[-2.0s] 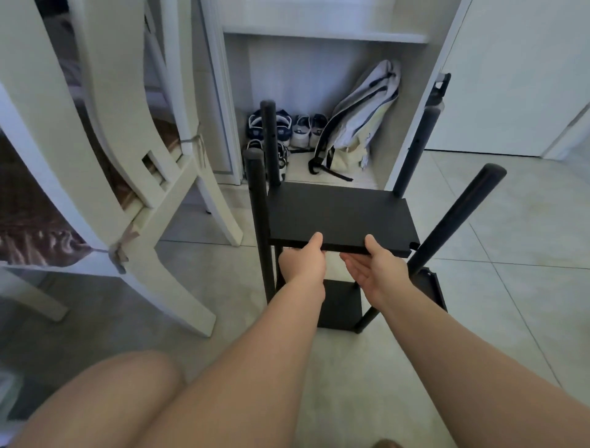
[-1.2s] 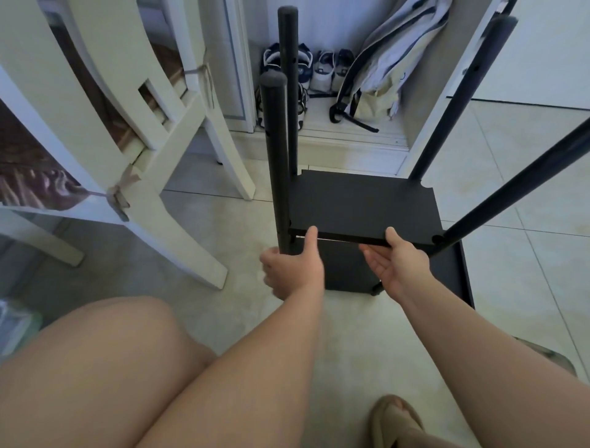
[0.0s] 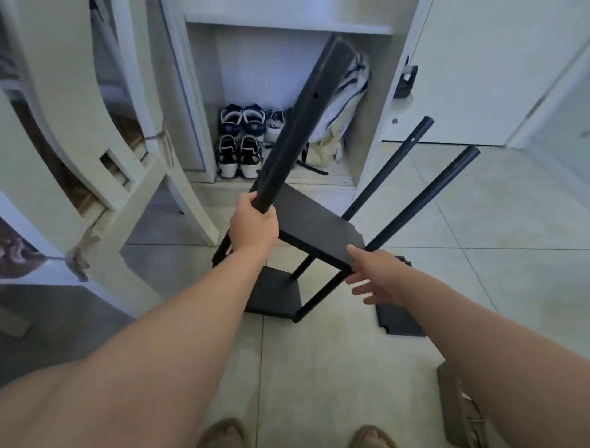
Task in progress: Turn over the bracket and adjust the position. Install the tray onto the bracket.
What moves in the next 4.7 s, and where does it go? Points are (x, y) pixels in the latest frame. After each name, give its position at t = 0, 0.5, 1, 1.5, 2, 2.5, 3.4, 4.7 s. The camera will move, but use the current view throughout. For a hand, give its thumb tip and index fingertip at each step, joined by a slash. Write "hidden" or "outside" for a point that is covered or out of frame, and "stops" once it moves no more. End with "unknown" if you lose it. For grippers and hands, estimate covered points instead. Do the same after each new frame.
black four-pole rack frame: (304, 236) (315, 243) (331, 252) (332, 253) (325, 261) (318, 264) (299, 260) (296, 275)
black rectangular tray: (312, 226) (326, 261) (323, 274) (340, 265) (328, 269) (326, 257) (304, 248) (302, 259)
left hand: (267, 202)/(262, 198) (311, 214)/(308, 198) (338, 249)/(336, 224) (340, 242)/(336, 246) (336, 249)/(331, 251) (330, 254)/(328, 255) (305, 252)/(303, 251) (303, 269)/(300, 268)
right hand: (347, 246)/(352, 270) (362, 211)/(349, 172) (376, 235)/(376, 225) (383, 257)/(385, 246) (377, 265)/(376, 253) (372, 271)/(369, 263) (343, 269)/(345, 267) (339, 291)/(342, 290)

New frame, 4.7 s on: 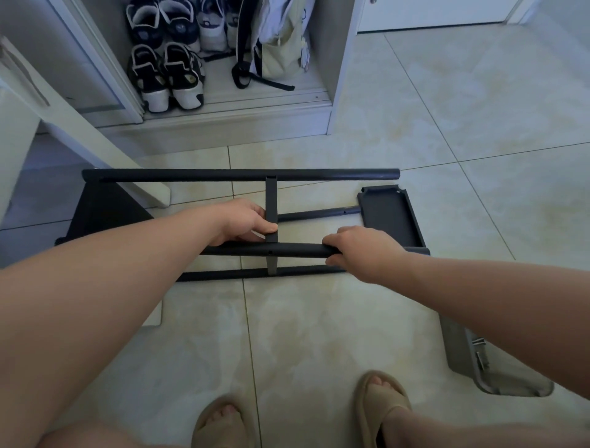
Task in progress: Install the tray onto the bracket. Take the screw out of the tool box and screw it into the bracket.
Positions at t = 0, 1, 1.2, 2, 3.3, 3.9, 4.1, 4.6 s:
black four-pole rack frame: (267, 240) (361, 219) (340, 222) (281, 224) (281, 216) (280, 210) stops
black rectangular tray: (271, 222) (389, 209) (365, 210) (293, 215) (313, 222) stops
translucent gray plastic tool box: (496, 356) (496, 356) (496, 356) (496, 356) (496, 356) (496, 356) (496, 356) (486, 316)
left hand: (276, 230)/(272, 230) (409, 205)/(399, 207) (381, 207)/(373, 211) (300, 206)/(294, 213) (323, 196)/(320, 174) (467, 288)/(464, 267) (477, 290)/(471, 273) (449, 306)/(446, 302)
right hand: (326, 253)/(330, 249) (459, 226)/(456, 227) (432, 224)/(436, 229) (351, 222)/(356, 223) (360, 222)/(358, 203) (504, 310)/(498, 290) (499, 324)/(497, 319) (485, 325)/(475, 313)

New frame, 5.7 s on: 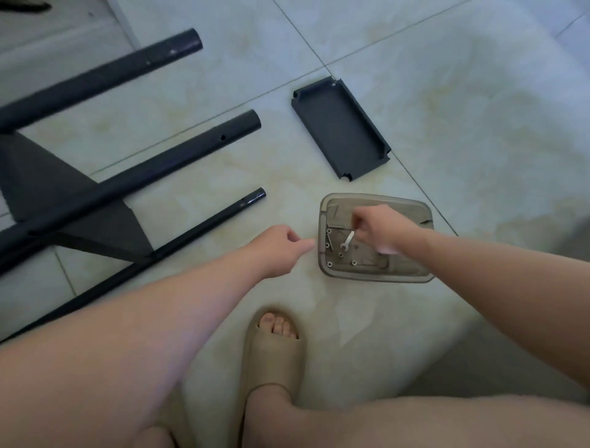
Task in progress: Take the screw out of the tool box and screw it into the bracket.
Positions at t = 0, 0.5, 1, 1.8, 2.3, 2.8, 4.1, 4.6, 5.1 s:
black four-pole rack frame: (60, 208) (60, 208) (60, 208) (92, 218) (86, 220) (83, 220) (64, 222) (60, 224) (51, 227)
black rectangular tray: (69, 199) (69, 199) (69, 199) (48, 209) (40, 209) (43, 210) (25, 206) (24, 207) (17, 208)
small silver screw: hidden (253, 197) outside (53, 178) (42, 196) (8, 231) (17, 247) (13, 241) (25, 244)
left hand: (313, 239)/(300, 249) (103, 249)/(105, 264) outside outside/(3, 234) (14, 204)/(10, 238) (19, 204)/(39, 233) (16, 203)/(32, 229) (17, 202)/(41, 233) (18, 201)/(31, 227)
right hand: (357, 230)/(357, 230) (276, 194)/(253, 187) (39, 204)/outside (65, 190)/(53, 171) (49, 199)/(46, 197) (29, 225)/(15, 236) (63, 255)/(27, 280) (55, 247)/(16, 272) (46, 246)/(31, 247)

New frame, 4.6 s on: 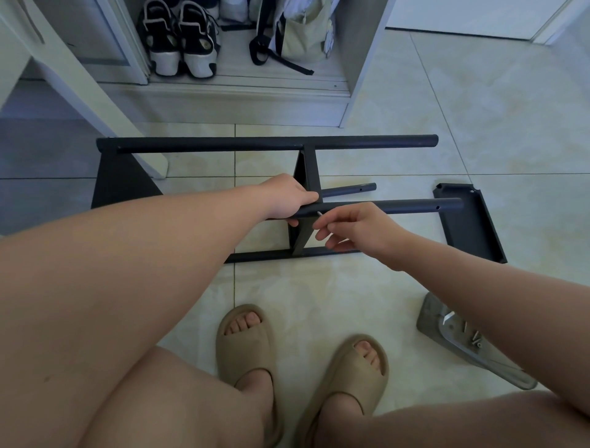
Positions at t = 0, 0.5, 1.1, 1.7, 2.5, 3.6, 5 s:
black four-pole rack frame: (295, 208) (294, 208) (295, 208) (295, 208) (295, 209) (277, 197) (277, 197)
black rectangular tray: (308, 194) (307, 193) (307, 194) (307, 193) (308, 195) (304, 210) (304, 210)
translucent gray plastic tool box: (474, 340) (474, 340) (474, 340) (474, 340) (474, 340) (474, 340) (505, 333)
left hand: (316, 192)/(311, 213) (318, 191)/(309, 207) (315, 194)/(308, 213) (318, 190)/(310, 207) (319, 191)/(311, 210) (415, 225)/(402, 192) (447, 318)/(451, 320)
right hand: (333, 227)/(317, 231) (329, 224)/(325, 221) (317, 221)/(319, 218) (322, 221)/(322, 221) (326, 217)/(324, 220) (423, 264)/(426, 219) (446, 328)/(442, 323)

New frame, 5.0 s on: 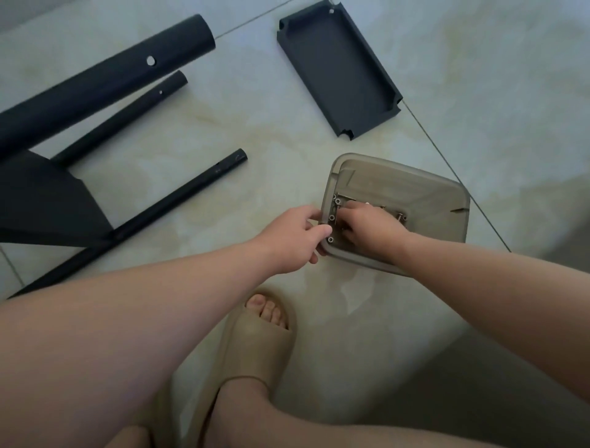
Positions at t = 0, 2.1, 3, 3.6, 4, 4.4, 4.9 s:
black four-pole rack frame: (51, 166) (83, 177) (141, 193) (177, 192) stops
black rectangular tray: (46, 203) (46, 203) (88, 187) (139, 190) (140, 188) stops
translucent gray plastic tool box: (395, 216) (345, 272) stops
left hand: (326, 227)/(332, 227) outside outside (33, 230)/(46, 271) (20, 242)/(59, 242) (24, 218)/(70, 209) (43, 210)/(64, 227)
right hand: (347, 227)/(343, 223) outside outside/(22, 275) outside outside outside outside

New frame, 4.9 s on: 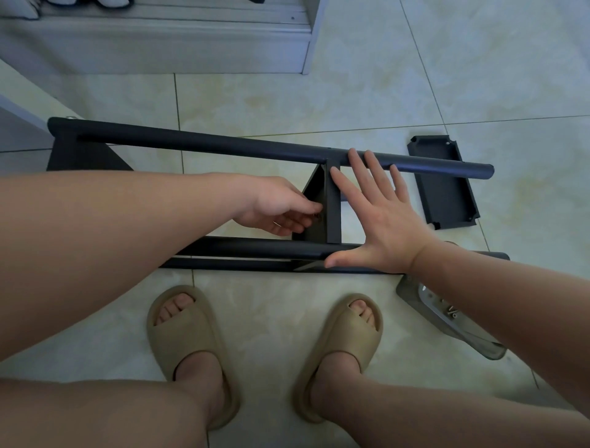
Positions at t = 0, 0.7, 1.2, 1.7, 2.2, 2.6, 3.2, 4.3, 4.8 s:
left hand: (321, 208)/(316, 219) (313, 223)/(321, 222) (316, 240)/(328, 246) (320, 237)/(328, 242) (318, 244)/(325, 249) (318, 245)/(325, 246) stops

